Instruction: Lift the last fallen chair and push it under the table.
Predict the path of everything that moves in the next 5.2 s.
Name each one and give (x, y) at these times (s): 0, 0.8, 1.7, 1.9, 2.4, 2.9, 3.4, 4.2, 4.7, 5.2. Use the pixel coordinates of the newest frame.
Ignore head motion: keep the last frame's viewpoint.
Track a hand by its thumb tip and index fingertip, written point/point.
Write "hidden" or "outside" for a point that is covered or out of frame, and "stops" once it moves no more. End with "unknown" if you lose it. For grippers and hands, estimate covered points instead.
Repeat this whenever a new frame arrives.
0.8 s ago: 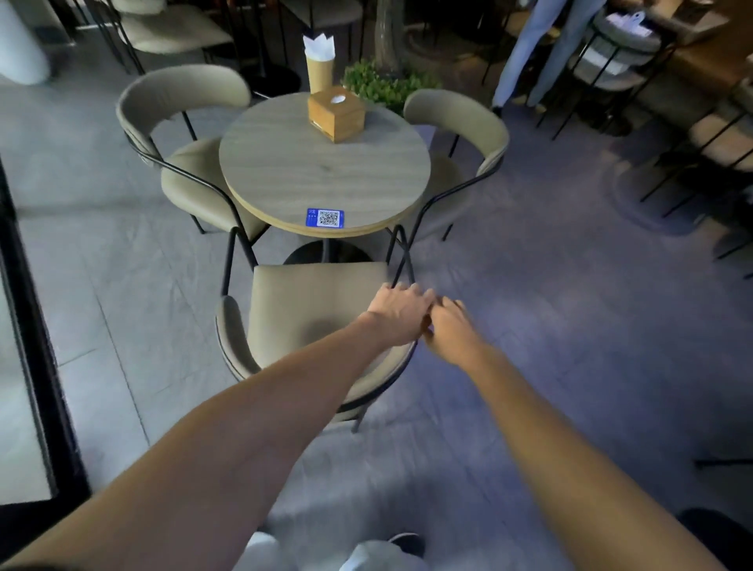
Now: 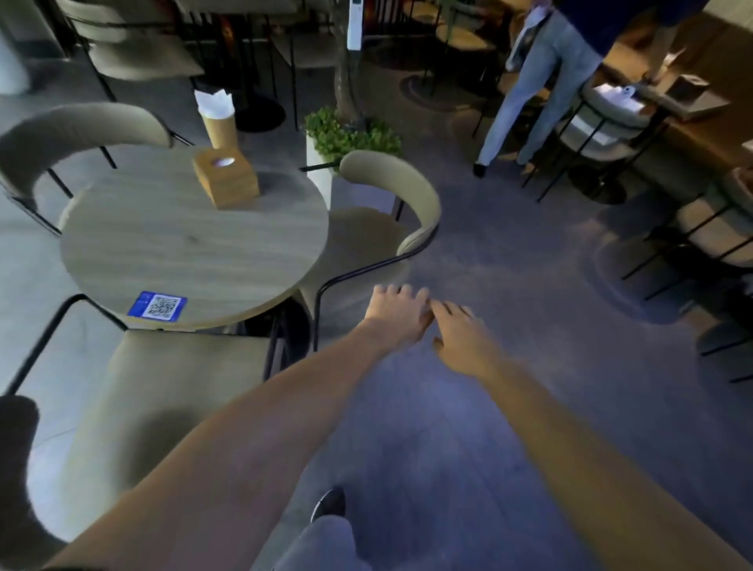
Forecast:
beige padded chair with black metal frame: (365, 245) (365, 245) (368, 230) (366, 234) (364, 235) (355, 232) stops
left hand: (431, 311)/(420, 295) (483, 195)/(466, 188) (438, 191)/(429, 203) (439, 199)/(430, 205) (435, 203)/(425, 200) (424, 195)/(415, 197) (427, 199)/(419, 197) (422, 195)/(415, 199) (422, 191)/(415, 195) (420, 188)/(415, 193)
right hand: (437, 338)/(433, 311) (499, 183)/(480, 169) (430, 169)/(417, 177) (427, 178)/(419, 186) (418, 177)/(416, 186) (408, 175)/(408, 184) (411, 177)/(409, 189) (411, 179)/(409, 191) (410, 177)/(407, 189) (407, 174)/(404, 189)

